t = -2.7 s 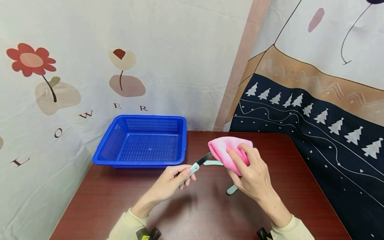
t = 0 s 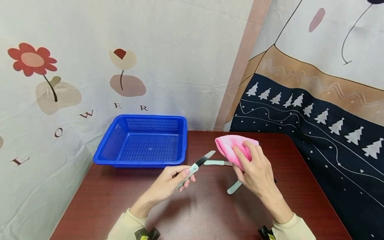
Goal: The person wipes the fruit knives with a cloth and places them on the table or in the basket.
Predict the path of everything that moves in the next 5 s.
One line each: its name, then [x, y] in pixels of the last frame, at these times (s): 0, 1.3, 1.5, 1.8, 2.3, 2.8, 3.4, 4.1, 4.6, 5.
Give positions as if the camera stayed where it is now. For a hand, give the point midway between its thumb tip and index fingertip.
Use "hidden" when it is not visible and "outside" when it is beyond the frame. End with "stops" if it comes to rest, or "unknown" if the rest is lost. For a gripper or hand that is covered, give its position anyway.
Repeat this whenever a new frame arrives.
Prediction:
pink cloth: [236, 148] [207, 163] [209, 161] [214, 157] [222, 151] [228, 149] [235, 151] [235, 159] [236, 162] [236, 163]
mint-handled fruit knife: [194, 169] [188, 177] [190, 175] [193, 169] [194, 168] [193, 169] [190, 172] [171, 159] [164, 148] [161, 138]
left hand: [188, 175] [186, 177] [187, 177] [187, 176] [187, 175] [187, 176] [184, 178] [163, 163] [157, 152] [152, 141]
right hand: [230, 154] [201, 171] [204, 169] [209, 164] [216, 159] [222, 156] [229, 158] [231, 164] [232, 167] [232, 168]

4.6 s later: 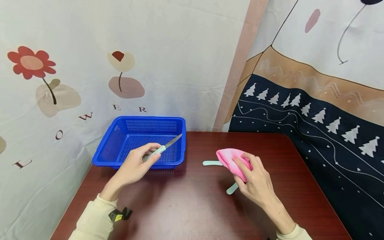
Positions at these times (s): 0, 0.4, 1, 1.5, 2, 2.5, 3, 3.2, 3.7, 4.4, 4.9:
pink cloth: [234, 162] [234, 163] [235, 163] [235, 163] [236, 163] [236, 164] [236, 163] [237, 163] [239, 162] [251, 168] [257, 170]
mint-handled fruit knife: [161, 149] [158, 138] [152, 133] [151, 135] [155, 156] stops
left hand: [156, 152] [150, 142] [145, 135] [143, 137] [144, 133] [149, 133] [162, 137] [168, 141] [190, 157] [208, 164] [210, 161]
right hand: [230, 167] [230, 169] [231, 169] [230, 169] [231, 169] [231, 170] [231, 169] [231, 169] [235, 169] [247, 173] [254, 176]

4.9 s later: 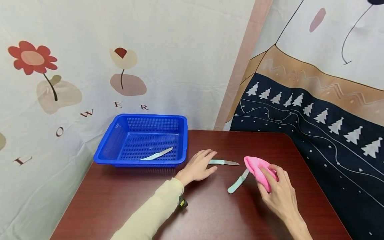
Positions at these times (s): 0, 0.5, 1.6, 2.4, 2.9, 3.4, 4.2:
pink cloth: [259, 170] [263, 171] [263, 173] [263, 173] [253, 170] [239, 165] [214, 169]
mint-handled fruit knife: [222, 162] [222, 162] [222, 162] [216, 163] [208, 166] [199, 168] [193, 168]
left hand: [211, 160] [214, 159] [213, 164] [205, 165] [199, 167] [190, 170] [190, 165]
right hand: [256, 176] [260, 178] [261, 181] [260, 180] [250, 176] [235, 170] [209, 174]

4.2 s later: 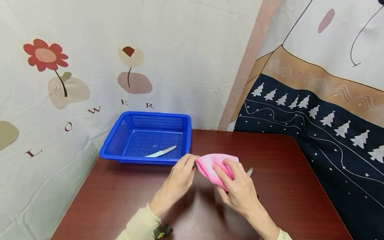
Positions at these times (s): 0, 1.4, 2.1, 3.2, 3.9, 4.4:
pink cloth: [216, 168] [232, 158] [233, 158] [220, 163] [232, 158] [244, 154]
right hand: [212, 173] [226, 163] [228, 163] [213, 170] [225, 164] [236, 161]

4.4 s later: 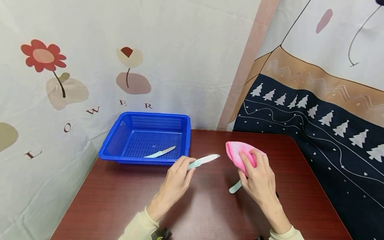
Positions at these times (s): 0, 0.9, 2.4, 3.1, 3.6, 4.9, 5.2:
pink cloth: [243, 154] [215, 165] [238, 156] [235, 158] [214, 166] [228, 159] [236, 157]
right hand: [236, 161] [209, 171] [231, 161] [229, 163] [209, 172] [221, 164] [229, 163]

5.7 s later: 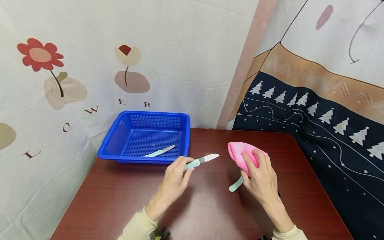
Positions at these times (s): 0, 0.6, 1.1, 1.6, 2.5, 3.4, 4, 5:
pink cloth: [245, 155] [216, 165] [212, 166] [213, 165] [224, 160] [242, 156] [225, 164] [226, 162]
mint-handled fruit knife: [196, 163] [193, 165] [190, 167] [191, 167] [196, 164] [198, 160] [203, 167] [208, 172]
left hand: [188, 165] [190, 165] [189, 166] [189, 166] [189, 166] [191, 165] [201, 170] [203, 176]
right hand: [239, 161] [211, 171] [206, 172] [207, 171] [219, 165] [236, 162] [220, 171] [220, 168]

